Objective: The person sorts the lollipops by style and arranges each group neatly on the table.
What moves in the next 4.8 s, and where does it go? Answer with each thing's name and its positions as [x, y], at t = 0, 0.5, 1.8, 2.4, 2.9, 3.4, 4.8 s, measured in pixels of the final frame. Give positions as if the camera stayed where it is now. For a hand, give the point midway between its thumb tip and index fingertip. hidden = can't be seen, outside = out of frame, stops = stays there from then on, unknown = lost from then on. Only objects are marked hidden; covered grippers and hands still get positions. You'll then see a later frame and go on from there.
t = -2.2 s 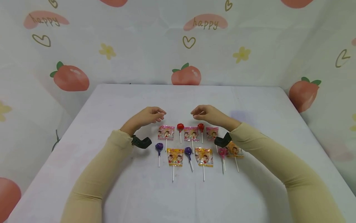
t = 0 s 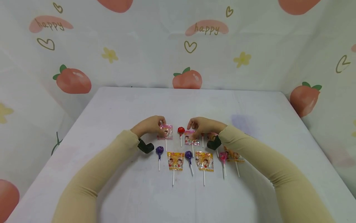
flat lollipop in pink wrapper: [165, 132] [163, 108] [159, 114] stops
left hand: [164, 132] [159, 105] [154, 111] [154, 113] [153, 115] stops

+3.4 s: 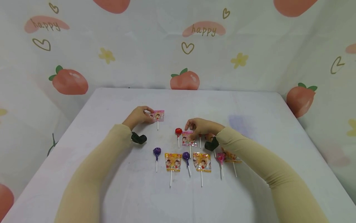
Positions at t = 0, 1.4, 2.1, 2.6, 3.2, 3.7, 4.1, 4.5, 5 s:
flat lollipop in pink wrapper: [189, 139] [189, 135] [190, 123] [187, 111] [177, 106] [172, 111] [172, 113] [171, 115] [171, 116]
right hand: [185, 135] [186, 133] [186, 120] [186, 107] [178, 101] [173, 107] [173, 109] [173, 111] [175, 113]

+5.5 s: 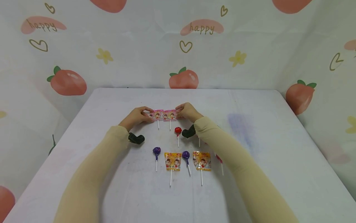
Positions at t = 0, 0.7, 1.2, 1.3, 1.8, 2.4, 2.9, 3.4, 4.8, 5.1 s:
flat lollipop in pink wrapper: [210, 137] [210, 137] [210, 137] [210, 137] [210, 137] [210, 137] [210, 137] [211, 137] [214, 126] [215, 125]
right hand: [173, 113] [173, 114] [174, 112] [176, 109] [194, 94] [215, 104] [210, 128] [208, 137] [212, 124] [213, 123]

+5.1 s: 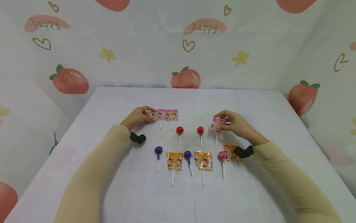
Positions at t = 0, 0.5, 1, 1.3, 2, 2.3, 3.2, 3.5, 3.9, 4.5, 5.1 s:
flat lollipop in pink wrapper: [217, 125] [217, 124] [209, 105] [199, 94] [186, 104] [186, 111] [184, 114] stops
right hand: [215, 123] [215, 122] [209, 101] [200, 90] [186, 101] [186, 107] [185, 111] [185, 111] [185, 111] [186, 111] [193, 102]

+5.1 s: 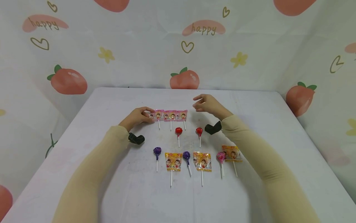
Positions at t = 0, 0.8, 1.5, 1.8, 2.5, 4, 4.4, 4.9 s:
flat lollipop in orange wrapper: [231, 154] [231, 154] [231, 154] [231, 154] [231, 153] [231, 152] [231, 148] [232, 136]
right hand: [192, 103] [225, 107] [229, 139] [230, 146] [227, 154] [228, 153] [228, 150] [230, 134]

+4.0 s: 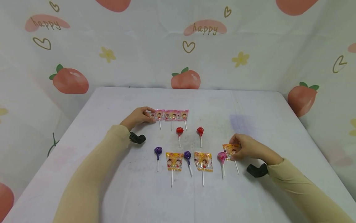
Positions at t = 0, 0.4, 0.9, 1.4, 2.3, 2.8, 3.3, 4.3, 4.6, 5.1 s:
flat lollipop in orange wrapper: [233, 152] [232, 149] [233, 136] [234, 114] [205, 99] [198, 111] [196, 115] stops
right hand: [230, 153] [229, 150] [231, 134] [235, 111] [207, 96] [200, 107] [197, 111] stops

